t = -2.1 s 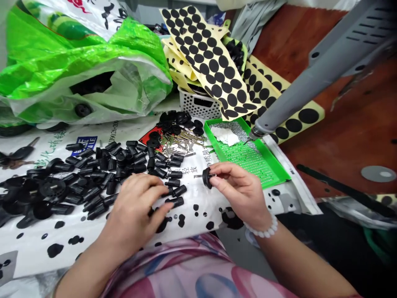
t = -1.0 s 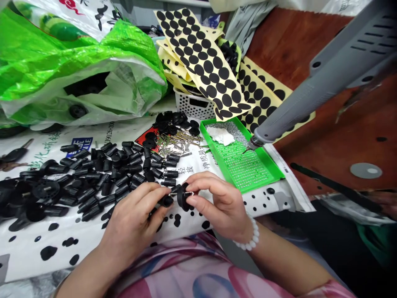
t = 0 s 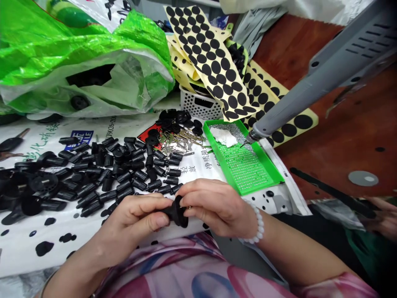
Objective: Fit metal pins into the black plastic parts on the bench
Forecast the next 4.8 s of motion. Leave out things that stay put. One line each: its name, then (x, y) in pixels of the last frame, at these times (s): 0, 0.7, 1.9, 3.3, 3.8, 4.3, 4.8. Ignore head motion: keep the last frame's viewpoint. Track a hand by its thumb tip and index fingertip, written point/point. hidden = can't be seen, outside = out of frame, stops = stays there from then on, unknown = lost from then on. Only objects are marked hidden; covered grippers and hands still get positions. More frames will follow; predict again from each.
black plastic disc with metal pin: (179, 212) (178, 199) (186, 198) hidden hidden hidden hidden
black plastic tube: (166, 213) (165, 201) (178, 202) hidden hidden hidden hidden
black plastic disc: hidden hidden hidden hidden (158, 130) (163, 145) (157, 177)
flat metal pin: hidden hidden hidden hidden (192, 145) (199, 160) (193, 172)
left hand: (169, 213)/(180, 214) (170, 204)/(180, 203) (178, 209)/(182, 197) unknown
right hand: (188, 214)/(181, 213) (178, 231)/(171, 189) (182, 203)/(184, 207) (191, 151)/(190, 154) (200, 151)/(196, 155) (204, 160)/(199, 165) (200, 177)/(189, 170)

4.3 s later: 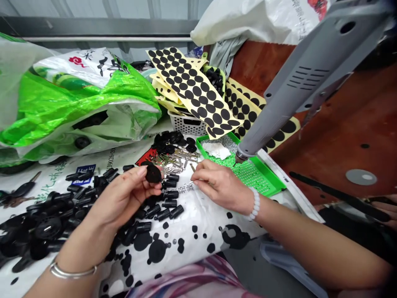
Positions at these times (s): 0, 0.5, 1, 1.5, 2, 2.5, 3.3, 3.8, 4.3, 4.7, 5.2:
black plastic disc: (153, 174) (150, 207) (160, 215) (161, 220) (159, 230) (163, 237) (162, 234) (164, 235) (157, 238) (170, 216) (154, 235)
flat metal pin: (192, 180) (190, 192) (187, 207) (164, 221) hidden hidden (165, 229) (164, 224) (163, 219) (163, 216) (143, 234)
left hand: (150, 169)/(159, 171) (143, 205)/(156, 195) (151, 215)/(164, 199) (152, 221)/(164, 204) (153, 228)/(166, 213) (157, 238)/(168, 227) (154, 234)/(167, 222) (157, 234)/(171, 223) (150, 238)/(163, 223) (117, 247)/(115, 232) (121, 248)/(126, 226)
right hand: (196, 180)/(193, 185) (197, 197)/(185, 191) (184, 202)/(183, 194) (173, 219)/(169, 217) (174, 234)/(161, 235) (165, 243)/(167, 235) (162, 255)/(158, 229) (165, 255)/(158, 231) (163, 241)/(158, 236) (177, 215)/(176, 214) (161, 236)/(157, 233)

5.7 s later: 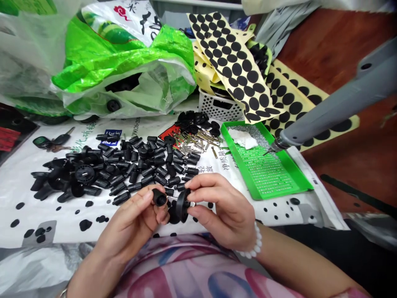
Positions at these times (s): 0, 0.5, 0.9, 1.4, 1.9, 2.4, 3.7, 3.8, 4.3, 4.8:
black plastic disc: (182, 205) (179, 219) (179, 219) (184, 206) (183, 206) (180, 206) hidden hidden hidden hidden
flat metal pin: (173, 203) (171, 208) (182, 207) (193, 205) (191, 207) (187, 205) hidden hidden hidden hidden
black plastic tube: (159, 198) (162, 205) (167, 214) (174, 207) (172, 208) (169, 206) hidden hidden hidden hidden
black plastic disc: hidden hidden hidden hidden hidden hidden hidden hidden (186, 120) (181, 159)
flat metal pin: hidden hidden hidden hidden hidden hidden hidden hidden (203, 135) (205, 158)
left hand: (156, 193)/(165, 191) (159, 201)/(165, 198) (168, 214)/(175, 206) (173, 207)/(179, 201) (173, 207)/(178, 199) (172, 205)/(178, 200) (138, 131)/(134, 125) (165, 127)/(158, 123) (194, 126)/(189, 121) (176, 157)/(188, 153)
right hand: (192, 209)/(189, 202) (191, 224)/(183, 221) (190, 224)/(183, 220) (182, 224)/(185, 201) (177, 232)/(189, 203) (176, 227)/(177, 196) (202, 142)/(203, 146) (203, 142)/(201, 146) (209, 143)/(205, 143) (215, 158)/(209, 162)

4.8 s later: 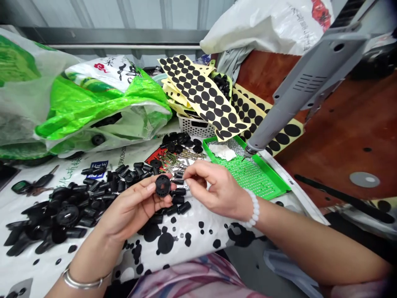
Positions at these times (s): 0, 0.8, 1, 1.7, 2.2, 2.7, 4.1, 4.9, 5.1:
black plastic disc: (163, 185) (169, 207) (162, 207) (168, 223) (173, 226) (168, 233) (170, 235) (169, 232) (170, 232)
flat metal pin: (182, 181) (170, 202) (165, 206) (173, 221) (176, 225) (177, 233) (177, 233) hidden hidden
left hand: (157, 184)/(170, 177) (168, 217)/(165, 195) (167, 218)/(161, 196) (172, 234)/(169, 209) (171, 239)/(171, 208) (166, 246)/(173, 215) (166, 237)/(176, 219) (163, 230)/(170, 227) (163, 230)/(170, 230)
right hand: (191, 180)/(187, 184) (178, 205)/(175, 210) (170, 210)/(167, 211) (174, 225)/(175, 226) (176, 229)/(179, 232) (183, 243)/(182, 239) (178, 238)/(178, 238) (168, 247)/(164, 222) (169, 253)/(165, 223)

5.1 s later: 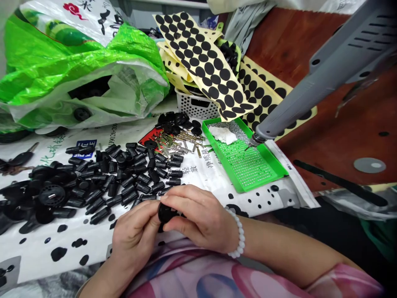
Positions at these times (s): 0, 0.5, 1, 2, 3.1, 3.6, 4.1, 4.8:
black plastic disc: (166, 213) (167, 210) (169, 208) (196, 182) (184, 190) (176, 198) (178, 210) (177, 207)
flat metal pin: hidden hidden hidden (199, 180) (190, 187) (184, 199) (185, 202) (187, 206)
black plastic tube: hidden hidden hidden (132, 192) (164, 194) (164, 202) (163, 210) (167, 209)
left hand: (159, 211)/(166, 211) (164, 209)/(169, 204) (166, 211)/(171, 209) (149, 186)/(130, 191) (166, 202)/(162, 188) (165, 210)/(167, 196) (163, 215)/(174, 205) (164, 213)/(176, 201)
right hand: (165, 234)/(161, 205) (176, 212)/(170, 208) (176, 215)/(171, 208) (204, 183)/(200, 182) (196, 191)/(188, 188) (190, 204)/(183, 199) (184, 223)/(170, 205) (172, 228)/(169, 198)

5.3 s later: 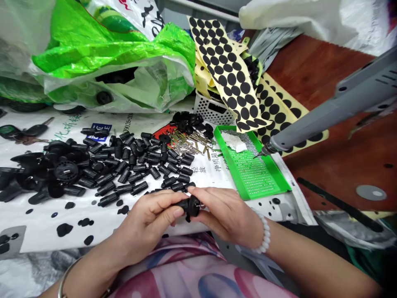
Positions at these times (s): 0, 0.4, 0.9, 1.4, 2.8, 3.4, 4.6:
black plastic disc: (193, 206) (192, 202) (192, 198) (191, 196) (194, 191) (194, 187) (180, 171)
flat metal pin: (201, 207) (199, 199) (198, 198) (198, 196) hidden hidden (181, 166)
black plastic tube: (182, 205) (182, 203) (183, 200) (181, 197) (189, 194) (185, 194) (178, 181)
left hand: (180, 206)/(193, 202) (179, 209)/(192, 202) (179, 202)/(190, 199) (180, 202)/(190, 196) (180, 200)/(191, 189) (180, 199)/(187, 191) (172, 181)/(171, 172)
right hand: (194, 219)/(187, 189) (191, 215)/(188, 204) (192, 210)/(186, 186) (195, 226)/(188, 181) (189, 182)/(191, 207) (189, 197)/(191, 198) (196, 171)/(186, 177)

